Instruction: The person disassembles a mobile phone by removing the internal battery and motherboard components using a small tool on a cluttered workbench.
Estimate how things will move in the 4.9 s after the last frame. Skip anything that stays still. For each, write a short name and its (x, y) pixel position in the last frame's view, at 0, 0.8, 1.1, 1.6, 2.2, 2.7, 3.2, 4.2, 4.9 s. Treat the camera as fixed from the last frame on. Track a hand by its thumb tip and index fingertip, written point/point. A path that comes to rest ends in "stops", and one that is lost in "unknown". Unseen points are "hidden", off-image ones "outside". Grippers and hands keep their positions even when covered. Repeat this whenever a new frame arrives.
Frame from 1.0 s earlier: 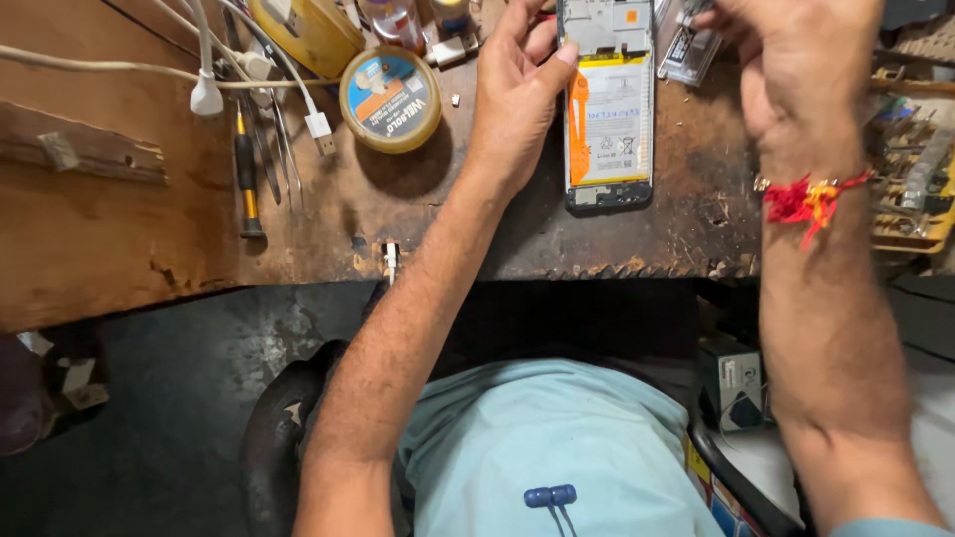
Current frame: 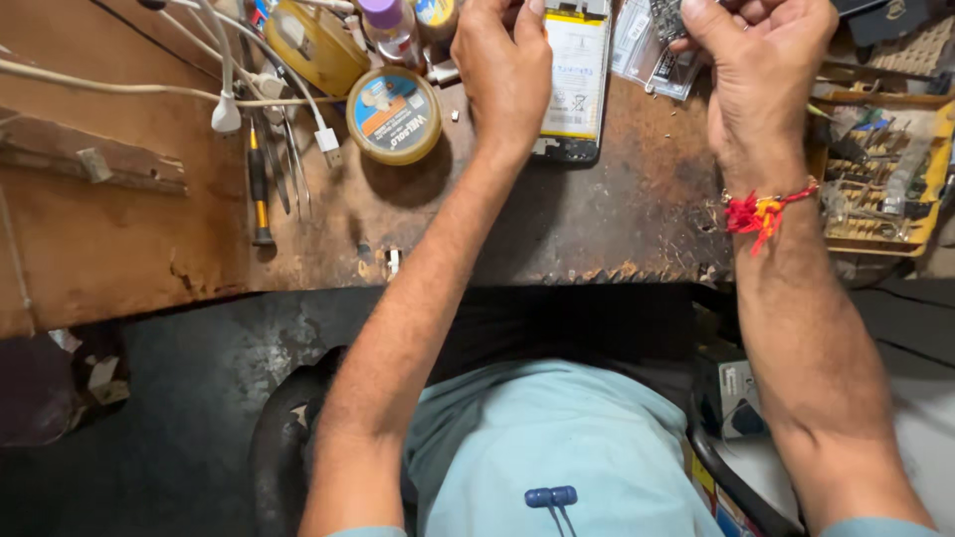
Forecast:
opened smartphone with exposed battery: (571, 63) (592, 69) stops
phone motherboard: (670, 18) outside outside outside outside outside stops
right hand: outside (667, 10)/outside outside outside outside outside stops

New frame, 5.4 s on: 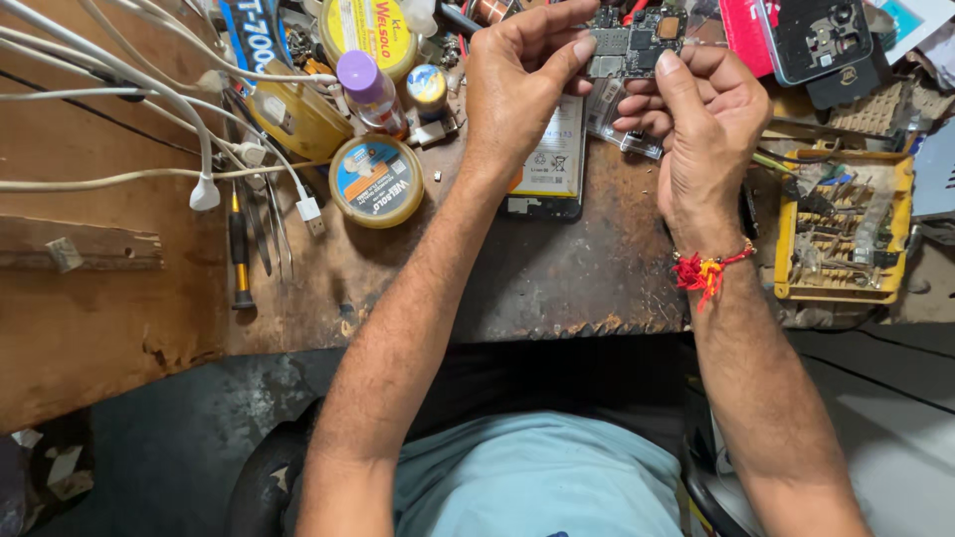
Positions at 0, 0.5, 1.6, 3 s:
phone motherboard: (634, 46) (631, 40) (628, 39) (610, 6)
left hand: (586, 42)/(593, 3) (584, 36)/(589, 2) (578, 37)/(585, 5) (560, 8)/outside
right hand: (673, 56)/(665, 64) (695, 49)/(664, 57) (686, 52)/(662, 61) (657, 10)/outside

